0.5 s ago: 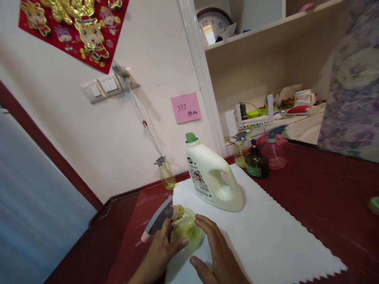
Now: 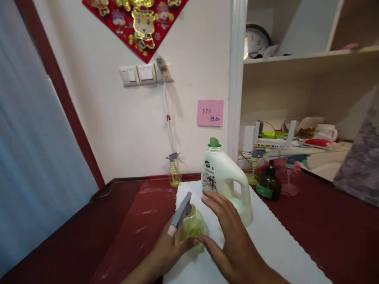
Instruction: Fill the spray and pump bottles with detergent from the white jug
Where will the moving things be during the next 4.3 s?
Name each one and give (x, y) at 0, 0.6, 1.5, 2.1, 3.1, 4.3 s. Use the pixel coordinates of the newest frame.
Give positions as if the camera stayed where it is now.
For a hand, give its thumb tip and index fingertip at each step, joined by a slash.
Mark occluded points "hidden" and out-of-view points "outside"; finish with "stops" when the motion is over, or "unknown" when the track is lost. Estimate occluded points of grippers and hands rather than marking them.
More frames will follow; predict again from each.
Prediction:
round yellow-green spray bottle: (193, 227) (194, 230) (183, 238) (183, 238) (183, 238) (187, 227)
gray and peach spray head: (181, 213) (166, 188) (166, 214) (127, 216) (136, 234) (136, 232)
white detergent jug: (224, 181) (224, 181) (224, 181) (224, 181) (220, 188) (253, 219)
left hand: (198, 238)/(194, 209) (197, 245)/(190, 209) (175, 216)/(187, 219) (141, 185)/(153, 188) (156, 210)/(155, 199) (196, 235)/(190, 206)
right hand: (207, 231)/(201, 202) (184, 190)/(182, 190) (198, 199)/(190, 200) (189, 224)/(174, 214) (225, 176)/(235, 168) (250, 238)/(241, 205)

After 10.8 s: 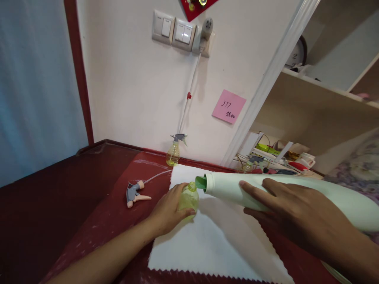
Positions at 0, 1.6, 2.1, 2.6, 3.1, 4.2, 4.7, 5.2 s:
gray and peach spray head: (134, 193) (134, 193) (134, 193) (133, 189) (133, 186) (126, 166) (147, 145) hidden
white detergent jug: (275, 196) (215, 167) (219, 168) stops
left hand: (193, 210)/(190, 185) (190, 206)/(184, 183) (190, 208)/(182, 178) unknown
right hand: (255, 205)/(244, 186) (227, 161)/(231, 157) (207, 193)/(214, 175) (183, 211)/(193, 183) stops

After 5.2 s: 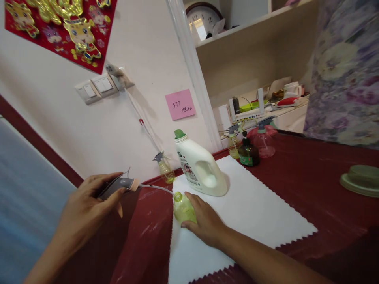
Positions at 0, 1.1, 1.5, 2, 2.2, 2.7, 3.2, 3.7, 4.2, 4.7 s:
round yellow-green spray bottle: (184, 210) (184, 209) (184, 211) (185, 213) (185, 213) (185, 213) (189, 213) (189, 214) (187, 218) (183, 215)
gray and peach spray head: hidden (168, 188) (171, 188) (172, 187) (174, 186) (173, 189) (174, 191) (176, 193) (177, 191) (172, 193)
right hand: (183, 226)/(184, 193) (184, 225)/(183, 192) (184, 225)/(185, 192) (179, 202)/(181, 172) (175, 197)/(169, 180) (174, 197)/(176, 195) (174, 199)/(179, 196) (175, 200)/(181, 198) (177, 199)/(183, 198) (172, 193)/(178, 197)

